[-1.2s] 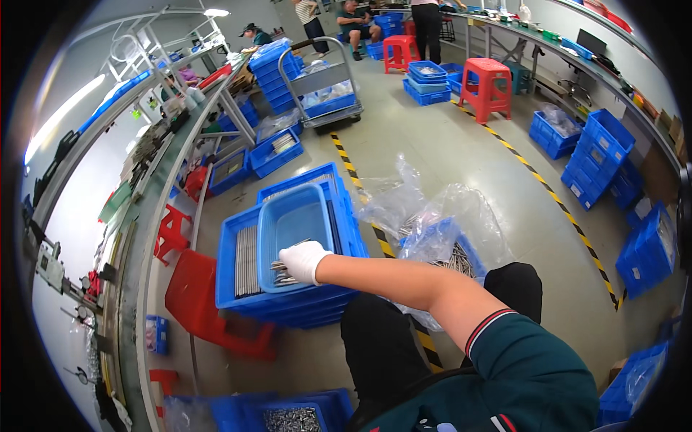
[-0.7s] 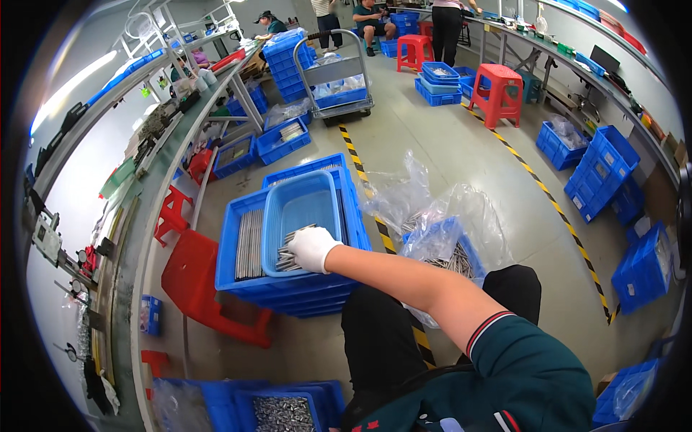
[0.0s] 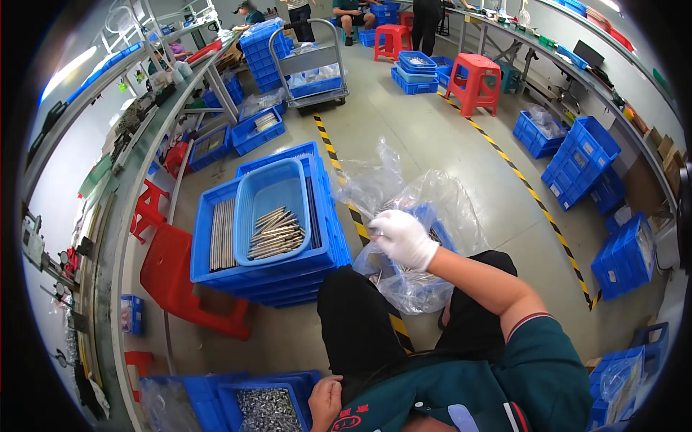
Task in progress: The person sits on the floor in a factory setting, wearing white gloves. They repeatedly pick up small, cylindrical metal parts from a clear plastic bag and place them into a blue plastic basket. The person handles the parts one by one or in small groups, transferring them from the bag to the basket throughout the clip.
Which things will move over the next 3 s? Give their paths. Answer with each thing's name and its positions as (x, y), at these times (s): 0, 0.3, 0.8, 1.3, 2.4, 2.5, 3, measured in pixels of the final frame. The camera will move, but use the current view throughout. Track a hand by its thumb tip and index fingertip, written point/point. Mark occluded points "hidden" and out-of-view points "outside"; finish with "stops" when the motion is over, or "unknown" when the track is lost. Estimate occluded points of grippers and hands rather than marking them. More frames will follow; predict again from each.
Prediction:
left hand: (337, 383)/(339, 385) (339, 382)/(340, 382) (340, 348)/(345, 354) (387, 332)/(389, 339) (408, 313)/(411, 324) stops
right hand: (380, 236)/(377, 228) (445, 239)/(444, 229) (528, 328)/(530, 321) (491, 391)/(490, 387) (495, 388)/(503, 376) stops

